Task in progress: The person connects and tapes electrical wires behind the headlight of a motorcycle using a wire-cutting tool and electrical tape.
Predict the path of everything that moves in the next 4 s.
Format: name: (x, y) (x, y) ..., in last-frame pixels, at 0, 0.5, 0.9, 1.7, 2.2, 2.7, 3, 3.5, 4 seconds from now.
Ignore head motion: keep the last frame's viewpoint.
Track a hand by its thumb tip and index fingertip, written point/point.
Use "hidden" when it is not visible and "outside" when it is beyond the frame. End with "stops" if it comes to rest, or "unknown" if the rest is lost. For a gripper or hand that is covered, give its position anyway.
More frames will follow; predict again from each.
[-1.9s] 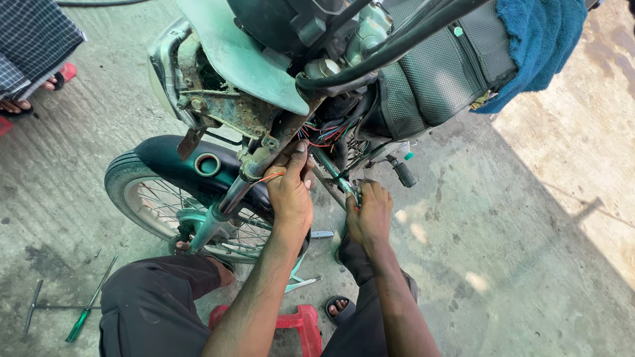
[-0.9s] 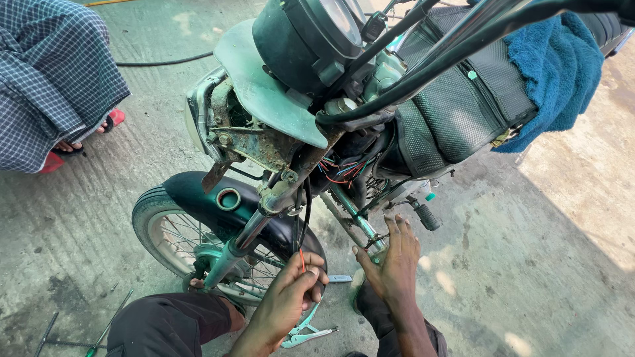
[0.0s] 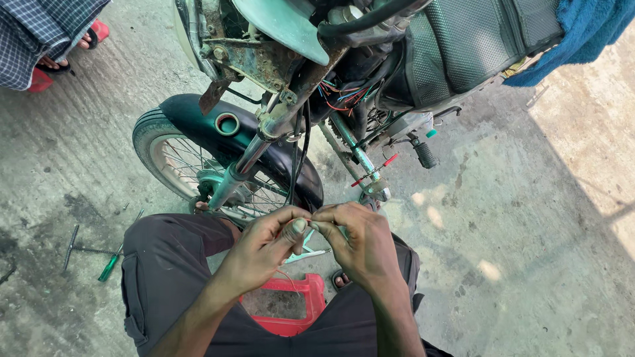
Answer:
loose orange wire: (296, 226) (327, 168) (330, 131) (340, 136) (344, 139) (342, 144) hidden hidden hidden
left hand: (303, 226)/(313, 228) (314, 119)/(321, 118) (320, 103)/(325, 96) (324, 94)/(324, 94) (322, 96)/(323, 96) (320, 95)/(321, 95) (319, 111)/(332, 102) (315, 110)/(322, 116) (313, 105)/(317, 100)
right hand: (317, 223)/(314, 214) (350, 101)/(346, 83) (341, 98)/(344, 86) (342, 100)/(341, 85) (345, 97)/(342, 84) (340, 105)/(342, 91) (327, 93)/(340, 95) (336, 97)/(328, 104) (332, 109)/(328, 89)

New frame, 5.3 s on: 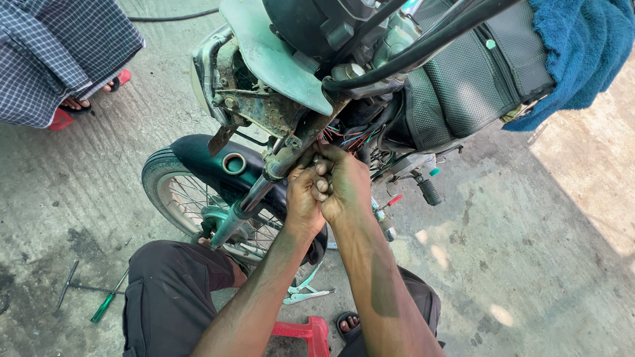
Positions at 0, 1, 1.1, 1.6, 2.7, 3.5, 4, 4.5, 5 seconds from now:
right hand: (327, 146)/(319, 150) (332, 134)/(327, 140) (331, 133)/(325, 140) (330, 153)/(327, 140) (326, 157)/(327, 142) (338, 144)/(342, 151) (318, 137)/(327, 141) (333, 152)/(328, 139) (315, 137)/(322, 137)

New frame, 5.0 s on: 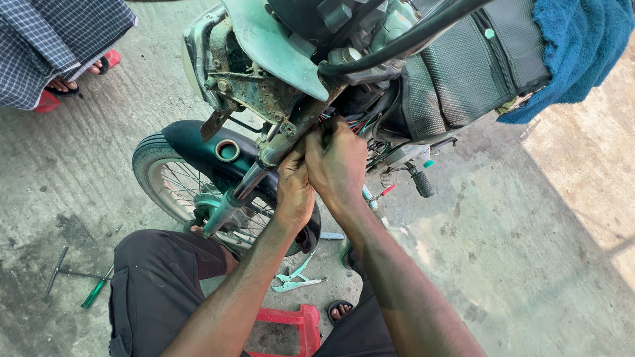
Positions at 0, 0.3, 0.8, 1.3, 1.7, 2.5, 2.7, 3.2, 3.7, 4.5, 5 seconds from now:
right hand: (315, 127)/(322, 128) (326, 133)/(325, 137) (315, 141)/(322, 135) (329, 130)/(333, 137) (321, 143)/(322, 132) (326, 144)/(332, 144) (323, 142)/(325, 132) (319, 125)/(317, 139) (328, 145)/(327, 136) (332, 121)/(322, 135) (318, 159)/(316, 136)

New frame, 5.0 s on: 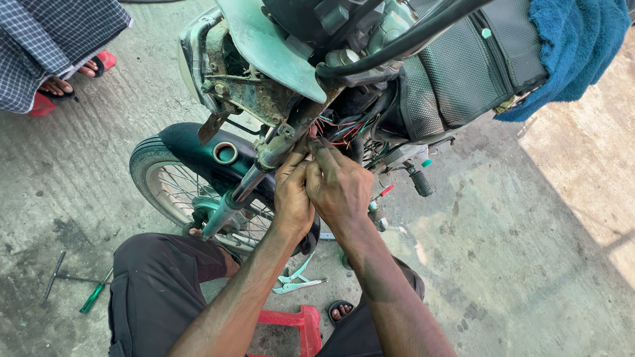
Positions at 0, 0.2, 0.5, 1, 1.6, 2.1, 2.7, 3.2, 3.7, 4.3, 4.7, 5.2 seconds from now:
loose orange wire: (314, 184) (312, 181) (327, 205) (322, 197) (324, 181) stops
roll of black electrical tape: (225, 153) (225, 153) (225, 153) (225, 153) (182, 194) (261, 266) (262, 277) (263, 265) (263, 284) (290, 261) (309, 248) (304, 234)
short strip of black tape: hidden hidden hidden hidden hidden hidden hidden hidden (298, 267) (303, 259) (317, 230) hidden
left hand: (308, 158)/(316, 135) (305, 145)/(315, 132) (309, 134)/(316, 133) (319, 146)/(322, 146) (153, 248)/(151, 228) (266, 285)/(262, 263) (269, 302)/(268, 271) (269, 291)/(269, 263) (264, 310)/(262, 289) (295, 248)/(303, 241) (305, 236)/(339, 215) (306, 227)/(321, 197)
right hand: (315, 160)/(312, 137) (326, 170)/(327, 150) (345, 235)/(352, 218) (221, 245)/(219, 238) (180, 212)/(183, 199) (277, 288)/(283, 268) (290, 280)/(297, 276) (286, 277)/(289, 263) (316, 260)/(313, 263) (320, 269)/(309, 259) (337, 280)/(325, 231) (303, 257)/(295, 254)

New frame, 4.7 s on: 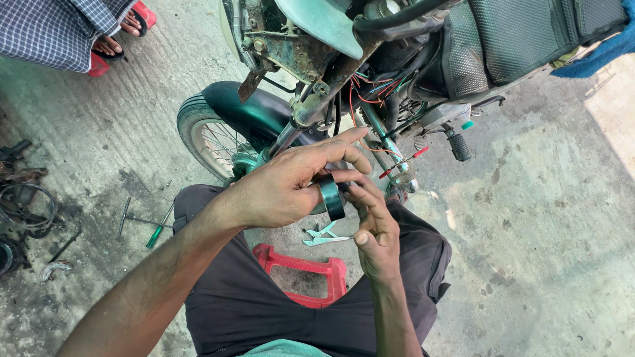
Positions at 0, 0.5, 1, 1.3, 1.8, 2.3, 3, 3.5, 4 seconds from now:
loose orange wire: (354, 123) (354, 123) (354, 123) (354, 123) (354, 123) (354, 123) (354, 123) (384, 142) (368, 134)
roll of black electrical tape: (331, 196) (329, 186) (247, 169) (254, 108) stops
short strip of black tape: (343, 186) hidden hidden hidden (342, 239) (335, 236) (383, 181) (431, 164) (379, 83)
left hand: (329, 187)/(366, 167) (331, 180)/(349, 149) (249, 163)/(253, 155) (246, 110)/(246, 100) (274, 151)/(270, 143) (332, 249)/(332, 238) (362, 190)/(366, 176) (367, 86)/(353, 89) (342, 90)/(343, 95)
right hand: (360, 235)/(352, 189) (328, 213)/(320, 210) (265, 286)/(266, 283) (297, 299)/(294, 290) (344, 241)/(335, 226) (343, 237)/(336, 211) (399, 188)/(394, 182) (441, 172)/(435, 164) (386, 89)/(386, 87)

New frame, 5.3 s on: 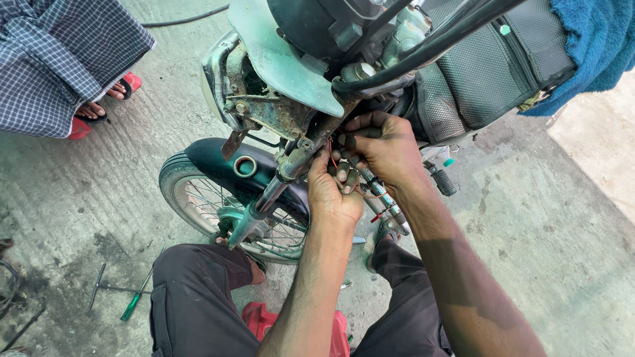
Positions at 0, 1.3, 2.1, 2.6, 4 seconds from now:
loose orange wire: (352, 186) (352, 187) (346, 190) (344, 199) (343, 191)
short strip of black tape: (338, 140) (340, 138) (323, 143) hidden (327, 143)
left hand: (320, 145)/(332, 155) (329, 144)/(329, 146) (316, 148)/(318, 148) (317, 163)/(318, 159) (315, 149)/(317, 155)
right hand: (345, 140)/(347, 129) (349, 140)/(352, 126) (330, 140)/(333, 133) (323, 148)/(332, 144) (333, 144)/(332, 142)

